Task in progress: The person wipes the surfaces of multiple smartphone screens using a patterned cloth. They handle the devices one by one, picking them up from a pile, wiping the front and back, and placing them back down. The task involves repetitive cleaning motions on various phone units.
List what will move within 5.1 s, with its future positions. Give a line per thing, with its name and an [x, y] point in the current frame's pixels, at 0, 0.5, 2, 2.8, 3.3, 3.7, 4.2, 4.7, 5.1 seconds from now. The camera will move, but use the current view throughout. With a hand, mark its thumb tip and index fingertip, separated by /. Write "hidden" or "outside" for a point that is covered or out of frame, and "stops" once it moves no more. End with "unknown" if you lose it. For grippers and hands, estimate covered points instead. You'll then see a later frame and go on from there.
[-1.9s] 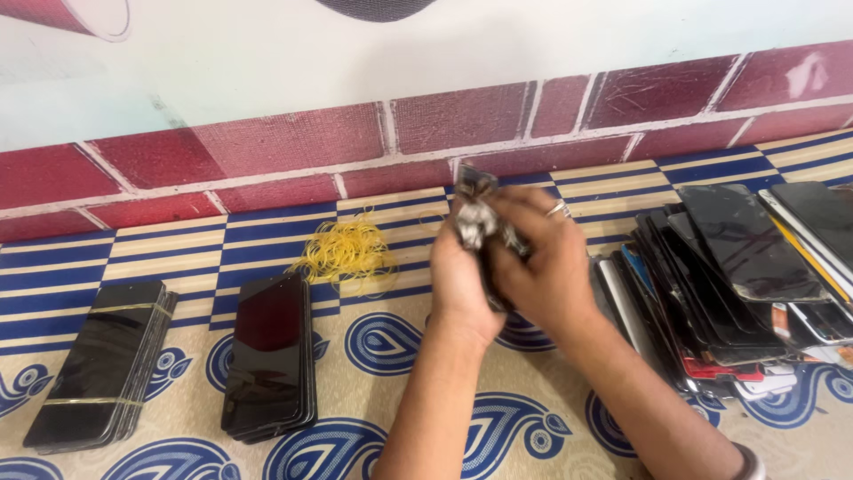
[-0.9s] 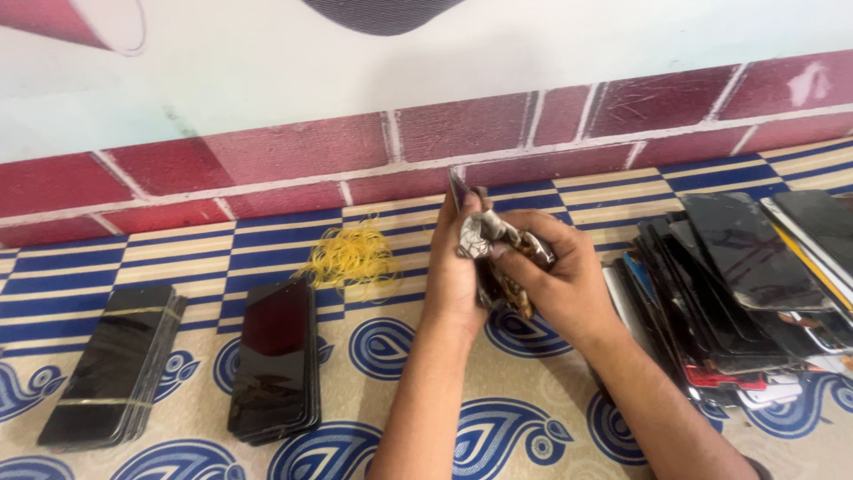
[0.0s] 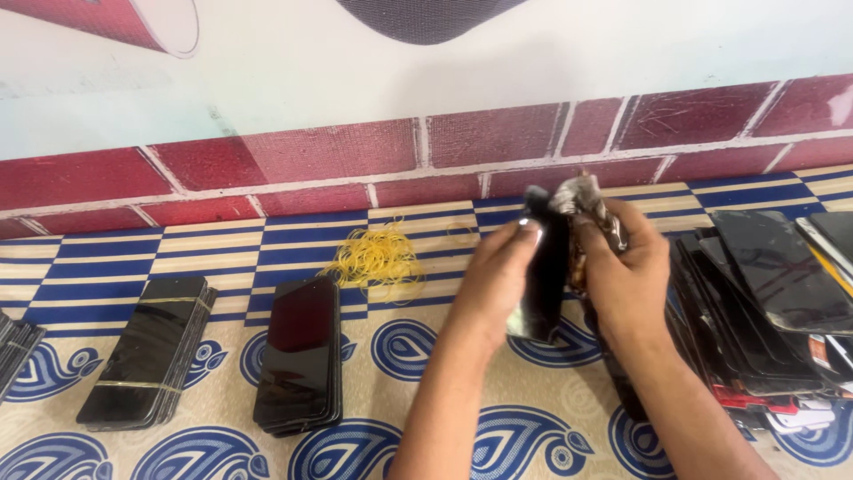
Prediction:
brown patterned cloth: [586, 220] [470, 260] [376, 290] [378, 291] [378, 289] [453, 260] [636, 232] [714, 232] [713, 232]
cracked black phone screen: [540, 269] [428, 284] [319, 342] [323, 343] [326, 343] [304, 350] stops
left hand: [534, 222]/[558, 228] [408, 245]/[384, 213] [357, 339]/[275, 275] [332, 308]/[278, 287] [332, 302]/[273, 271] [425, 256]/[424, 246] [618, 226]/[609, 219] [651, 291]/[650, 274] [670, 301]/[660, 296]
right hand: [582, 223]/[580, 210] [468, 247]/[463, 237] [368, 289]/[371, 278] [371, 291]/[372, 281] [372, 289]/[371, 279] [446, 261]/[440, 250] [637, 229]/[629, 222] [725, 210]/[726, 194] [722, 209]/[725, 195]

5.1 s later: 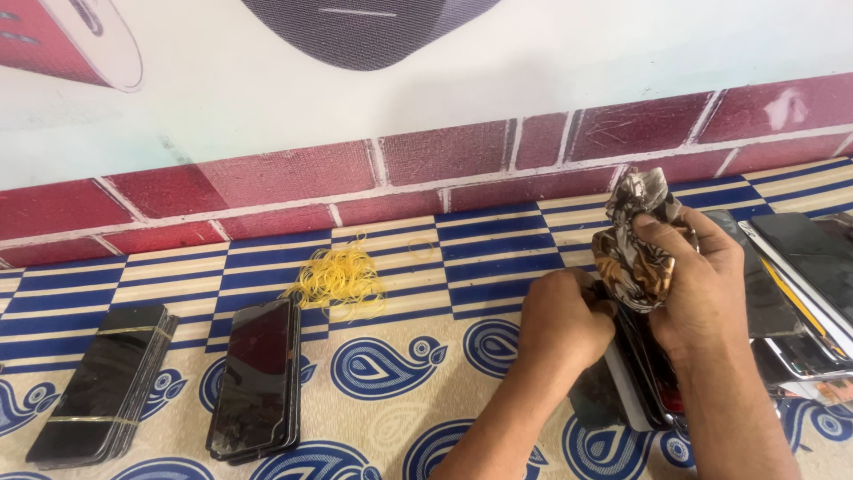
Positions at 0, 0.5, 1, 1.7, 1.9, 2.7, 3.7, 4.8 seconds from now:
brown patterned cloth: [637, 243] [618, 241] [606, 247] [508, 288] [490, 291] [428, 329] [428, 314] [434, 264]
black phone screen: [618, 363] [591, 343] [547, 308] [466, 284] [450, 279] [439, 275] [430, 275] [460, 302]
left hand: [605, 311]/[598, 306] [566, 296]/[548, 285] [504, 254]/[489, 242] [435, 242]/[467, 218] [416, 237]/[478, 231] [395, 249]/[460, 240] [391, 259]/[447, 232] [426, 254]/[477, 238]
right hand: [642, 220]/[645, 207] [622, 222]/[622, 208] [611, 231]/[610, 210] [508, 278]/[505, 264] [486, 292]/[488, 266] [450, 350]/[424, 311] [445, 339]/[425, 298] [462, 292]/[442, 251]

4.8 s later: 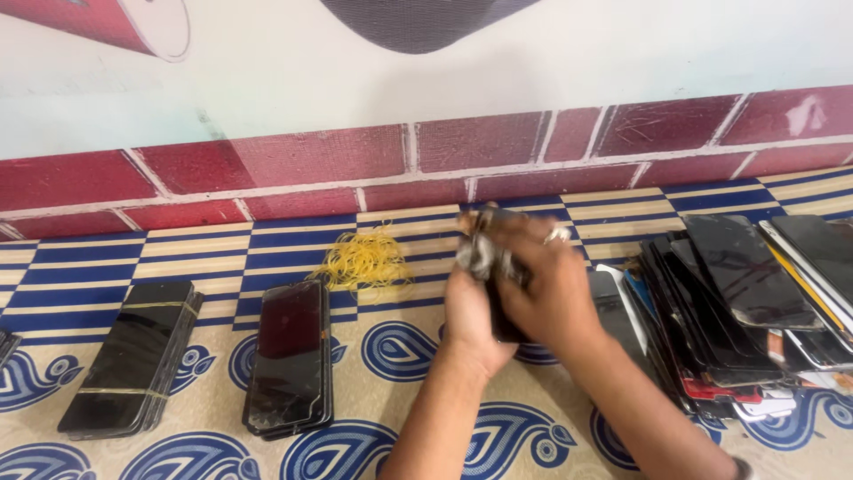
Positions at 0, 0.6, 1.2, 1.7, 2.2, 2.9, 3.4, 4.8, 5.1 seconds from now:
brown patterned cloth: [482, 248] [517, 220] [542, 222] [561, 264] [573, 249] [565, 255] [557, 254] [531, 252] [503, 245]
black phone screen: [503, 287] [521, 289] [519, 278] [507, 263] [505, 257] [500, 263] [483, 261] [510, 280] [487, 271]
left hand: [470, 240]/[522, 226] [487, 239]/[522, 213] [504, 241]/[509, 206] [499, 238]/[494, 222] [490, 233]/[487, 216] [481, 234]/[490, 234] [483, 232]/[513, 236] [484, 252]/[481, 244] [463, 246]/[463, 242]
right hand: [509, 276]/[492, 235] [535, 247]/[531, 208] [551, 236]/[554, 217] [554, 250]/[548, 238] [572, 238]/[565, 233] [562, 241]/[556, 237] [561, 239]/[553, 233] [539, 265]/[551, 240] [504, 254]/[518, 229]

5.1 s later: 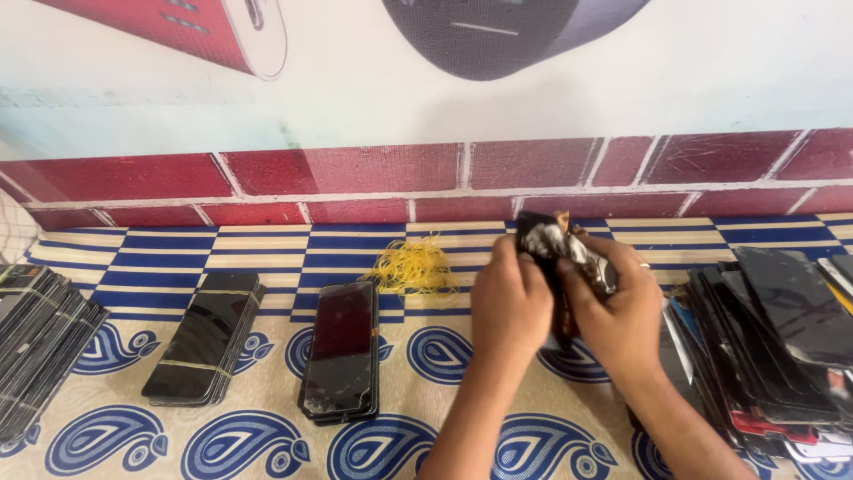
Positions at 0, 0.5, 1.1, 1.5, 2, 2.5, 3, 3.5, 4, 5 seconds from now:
brown patterned cloth: [566, 256] [439, 286] [424, 302] [460, 302] [603, 241] [671, 246] [658, 251] [652, 256] [565, 319] [602, 224]
black phone screen: [546, 280] [398, 311] [359, 341] [358, 324] [356, 340] stops
black phone screen: hidden [657, 372] [657, 372] [657, 372] [657, 372] [683, 361] [602, 290] [574, 265] [546, 260] [604, 286]
left hand: [528, 253]/[526, 249] [391, 287]/[368, 280] [348, 325]/[315, 336] [387, 344]/[302, 290] [528, 304]/[496, 293] [665, 339]/[617, 325] [575, 258]/[570, 250] [528, 227]/[570, 224] [504, 226]/[547, 225] [558, 243]/[607, 234]
right hand: [567, 265]/[583, 241] [435, 277]/[434, 270] [417, 292]/[418, 288] [448, 291]/[449, 284] [599, 232]/[601, 218] [671, 232]/[673, 223] [660, 238]/[661, 225] [647, 246]/[648, 236] [570, 336]/[555, 314] [615, 256]/[607, 215]

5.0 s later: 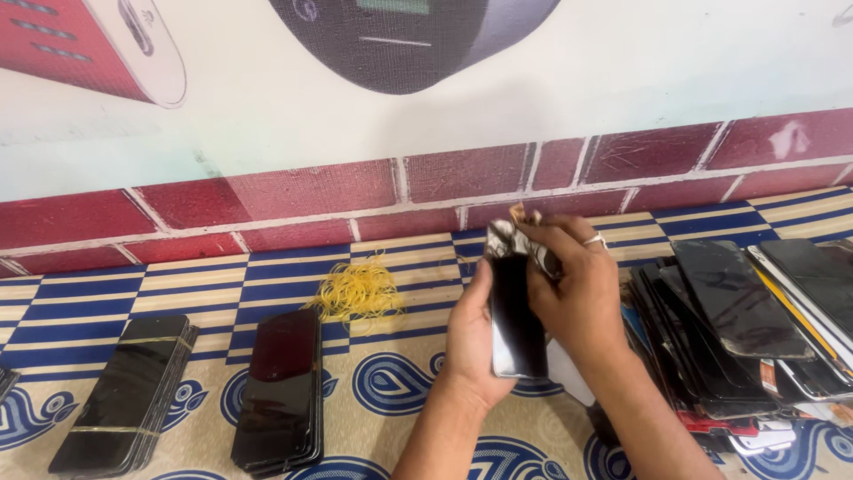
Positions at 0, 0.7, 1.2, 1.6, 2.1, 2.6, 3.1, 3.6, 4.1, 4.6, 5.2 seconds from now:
brown patterned cloth: [520, 237] [511, 264] [511, 240] [486, 281] [466, 315] [476, 291] [517, 269] [505, 274] [530, 288] [528, 287] [374, 336]
black phone screen: [516, 307] [500, 301] [508, 298] [499, 307] [466, 288] [456, 292] [504, 306] [474, 289] [480, 284] [456, 285] [294, 346]
left hand: [480, 260]/[528, 247] [465, 257]/[506, 235] [471, 257]/[513, 238] [474, 258]/[522, 250] [435, 265]/[479, 251] [420, 258]/[457, 235] [477, 267]/[511, 244] [443, 248]/[475, 237] [464, 262]/[465, 251] [485, 277]/[458, 253] [324, 348]/[267, 345]
right hand: [536, 268]/[523, 228] [523, 293]/[523, 263] [528, 266]/[524, 231] [509, 301]/[496, 268] [489, 331]/[476, 305] [497, 321]/[494, 292] [529, 291]/[523, 258] [508, 293]/[506, 273] [515, 285]/[515, 259] [522, 277]/[523, 259] [366, 331]/[369, 316]

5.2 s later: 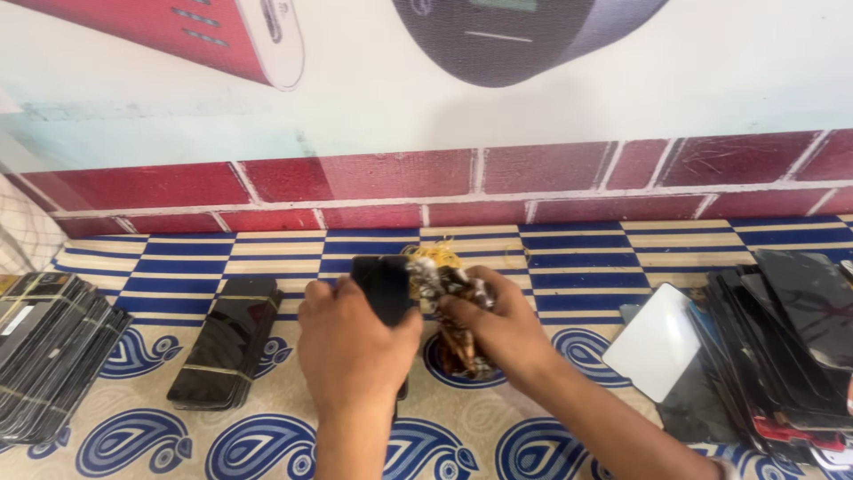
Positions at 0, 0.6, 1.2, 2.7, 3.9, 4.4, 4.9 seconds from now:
brown patterned cloth: [453, 307] [443, 309] [448, 305] [659, 239] [705, 241] [725, 241] [794, 221]
black phone screen: [384, 307] [301, 257] [367, 330] [359, 338] stops
white rectangular sheet: [653, 341] [653, 341] [653, 341] [658, 350] [609, 265] [571, 261] [661, 315]
left hand: [413, 311]/[361, 303] [343, 257]/[264, 229] [389, 324]/[335, 325] [636, 323]/[618, 301] [616, 286]/[582, 250] [615, 291]/[587, 255] [712, 354]/[637, 296]
right hand: [448, 300]/[448, 288] [433, 297]/[433, 287] [438, 294]/[440, 280] [650, 224]/[661, 202] [706, 223]/[718, 206] [727, 222]/[740, 210] [800, 213]/[831, 194]

